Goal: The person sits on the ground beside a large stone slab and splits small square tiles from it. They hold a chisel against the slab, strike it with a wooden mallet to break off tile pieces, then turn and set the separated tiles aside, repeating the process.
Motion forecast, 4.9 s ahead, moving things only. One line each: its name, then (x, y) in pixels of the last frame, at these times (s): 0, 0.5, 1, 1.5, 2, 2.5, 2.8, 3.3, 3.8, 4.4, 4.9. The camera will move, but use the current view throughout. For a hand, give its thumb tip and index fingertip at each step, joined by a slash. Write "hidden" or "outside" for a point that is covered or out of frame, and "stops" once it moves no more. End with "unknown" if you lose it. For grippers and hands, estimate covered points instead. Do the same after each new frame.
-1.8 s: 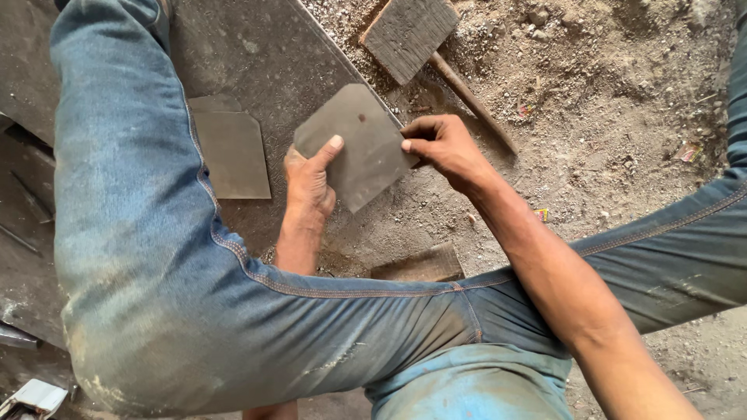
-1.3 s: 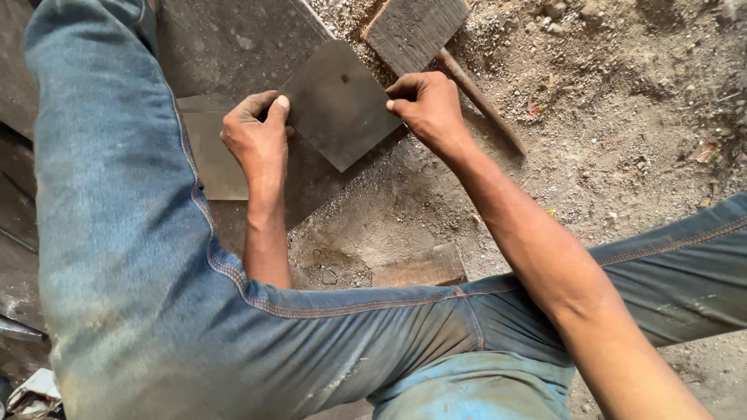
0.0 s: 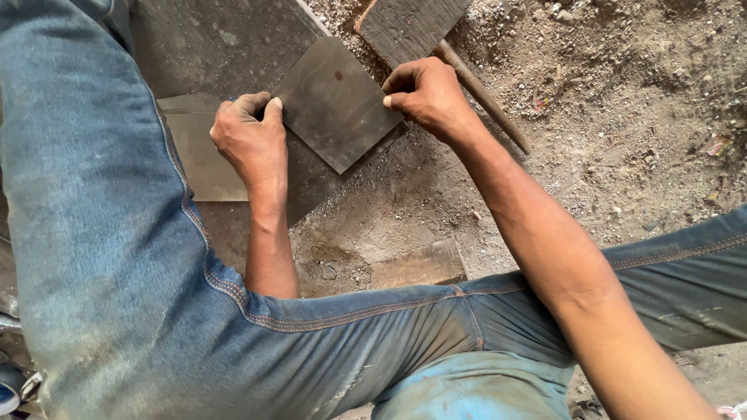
left hand: (274, 102)/(263, 95) (274, 102)/(263, 96) (275, 103)/(264, 96) (349, 119)/(291, 77) (366, 129)/(296, 71) (369, 130)/(298, 73) (369, 132)/(298, 73) (364, 128)/(292, 72) (361, 123)/(288, 68) (365, 127)/(288, 58) (374, 122)/(291, 51)
right hand: (388, 101)/(384, 91) (386, 102)/(384, 96) (384, 100)/(383, 94) (377, 97)/(377, 87) (334, 34)/(338, 21) (328, 37)/(330, 32) (326, 39)/(328, 33) (330, 35)/(327, 25) (377, 106)/(377, 97) (382, 103)/(381, 95) (399, 83)/(400, 71)

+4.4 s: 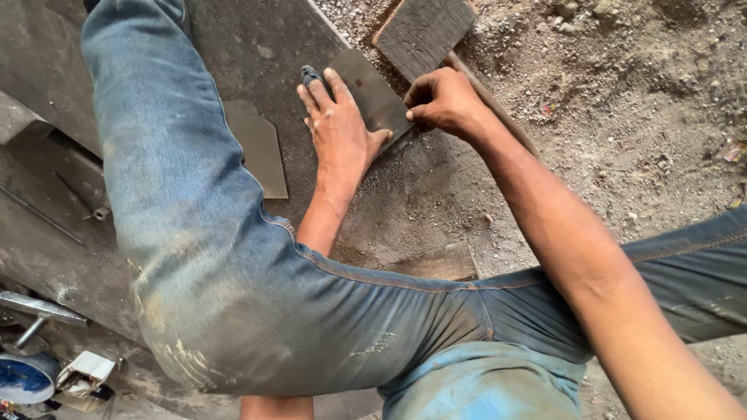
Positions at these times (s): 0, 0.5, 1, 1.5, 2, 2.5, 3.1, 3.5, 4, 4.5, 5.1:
wooden mallet: (434, 44) (434, 44) (451, 60) (453, 88) (468, 89) (516, 55) (437, 70) (447, 36) (449, 26) (424, 27) (438, 29)
right hand: (405, 112)/(404, 106) (421, 93)/(422, 83) (471, 102)/(493, 118) (466, 132)/(477, 149) (491, 149)/(488, 172) (507, 130)/(500, 154) (466, 128)/(473, 143) (466, 110)/(462, 128) (445, 91)/(444, 109) (436, 100)/(443, 123) (437, 101)/(441, 119)

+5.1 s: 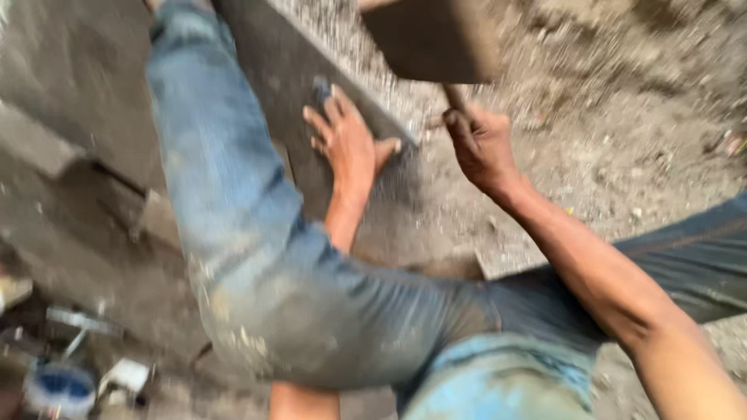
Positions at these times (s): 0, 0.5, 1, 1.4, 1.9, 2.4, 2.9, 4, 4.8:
square gray plate with a rust spot: (369, 126) (367, 122) (368, 120) (373, 117) (385, 135) (380, 186) (352, 139) (362, 145) (362, 145)
wooden mallet: (435, 49) (431, 85) (456, 92) (493, 71) stops
left hand: (398, 145)/(333, 90) (397, 147)/(331, 94) (397, 141)/(330, 86) (402, 131)/(334, 74) (403, 164)/(358, 104) (370, 225)/(376, 214) (341, 176)/(338, 168) (331, 165)/(309, 141) (330, 164)/(311, 142)
right hand: (440, 114)/(445, 130) (447, 143)/(460, 154) (470, 134)/(486, 150) (405, 105)/(407, 85) (408, 128)/(408, 124) (412, 203)/(407, 199) (406, 130)/(404, 124) (414, 150)/(414, 141) (408, 148)/(408, 134)

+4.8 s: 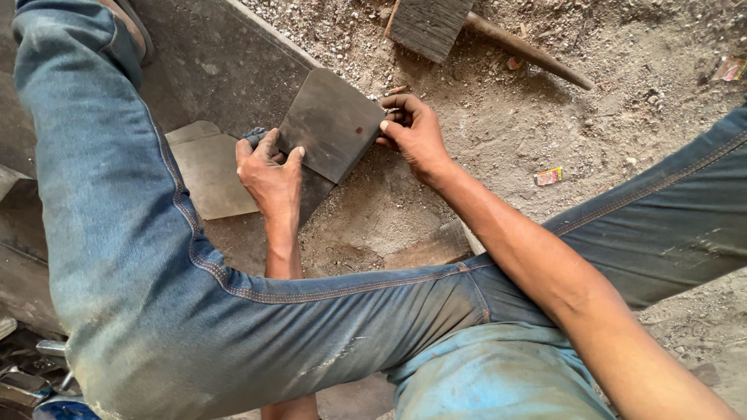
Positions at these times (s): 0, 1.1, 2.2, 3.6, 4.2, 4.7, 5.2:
left hand: (299, 149)/(275, 128) (301, 150)/(276, 129) (363, 145)/(317, 119) stops
right hand: (380, 122)/(378, 106) (383, 121)/(381, 112) (332, 68)/(330, 63) (364, 88)/(367, 87) (389, 106)/(387, 106) stops

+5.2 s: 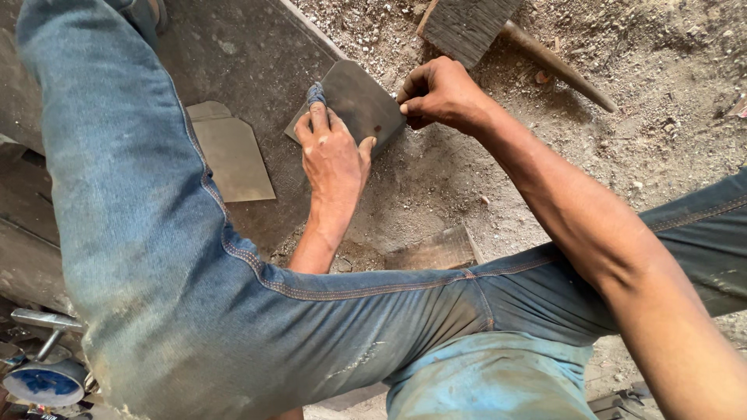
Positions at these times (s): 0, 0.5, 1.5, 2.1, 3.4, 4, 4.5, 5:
square gray plate with a rust spot: (350, 111) (347, 106) (356, 106) (356, 103) (358, 98) (357, 97) (359, 94) (354, 100)
wooden mallet: (487, 26) (487, 26) (487, 26) (487, 26) (487, 26) (492, 9) (474, 18) (454, 79)
left hand: (372, 142)/(325, 109) (373, 134)/(316, 86) (381, 127)/(324, 79) (383, 121)/(325, 74) (386, 119)/(329, 73) (387, 118)/(326, 71) (387, 112)/(327, 66) (383, 123)/(325, 78)
right hand: (402, 107)/(399, 103) (398, 98)/(395, 96) (351, 57)/(350, 53) (351, 53)/(346, 46) (359, 49)/(359, 49) (490, 40)/(513, 14) (499, 73)/(500, 93) (474, 137)/(483, 159)

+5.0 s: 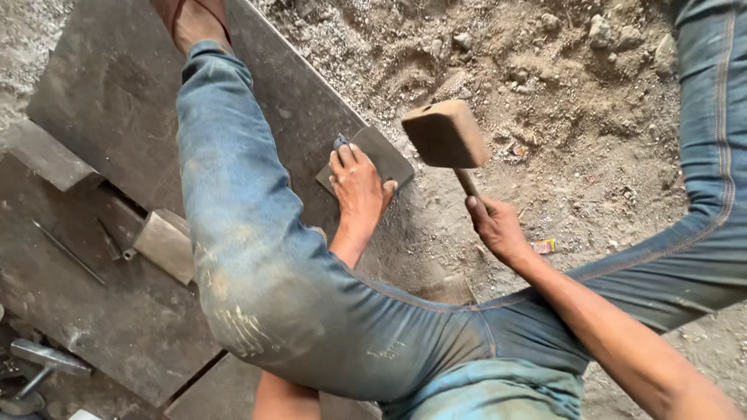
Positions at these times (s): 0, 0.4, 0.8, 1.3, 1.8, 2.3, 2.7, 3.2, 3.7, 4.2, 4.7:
square gray plate with a rust spot: (371, 163) (373, 165) (371, 167) (371, 171) (370, 170) (371, 172) (371, 173) (372, 169) (377, 163) (386, 182) (366, 172)
wooden mallet: (451, 147) (506, 186) (460, 160) (466, 111) (428, 128) (454, 111) (433, 142) (433, 160) (503, 86) stops
left hand: (393, 183)/(350, 146) (394, 186)/(349, 148) (395, 186)/(350, 148) (396, 189)/(351, 150) (394, 189)/(350, 150) (393, 190)/(350, 151) (393, 190)/(350, 152) (393, 189)/(351, 151) (400, 179)/(355, 141) (367, 197)/(350, 180) (355, 213)/(354, 215)
right hand: (468, 198)/(477, 219) (480, 215)/(481, 228) (481, 202)/(485, 216) (482, 184)/(481, 204) (461, 174)/(460, 191) (455, 171)/(461, 180) (458, 193)/(465, 205) (468, 200)/(477, 218) (407, 147)/(413, 127) (416, 169)/(417, 168) (397, 195)/(395, 192)

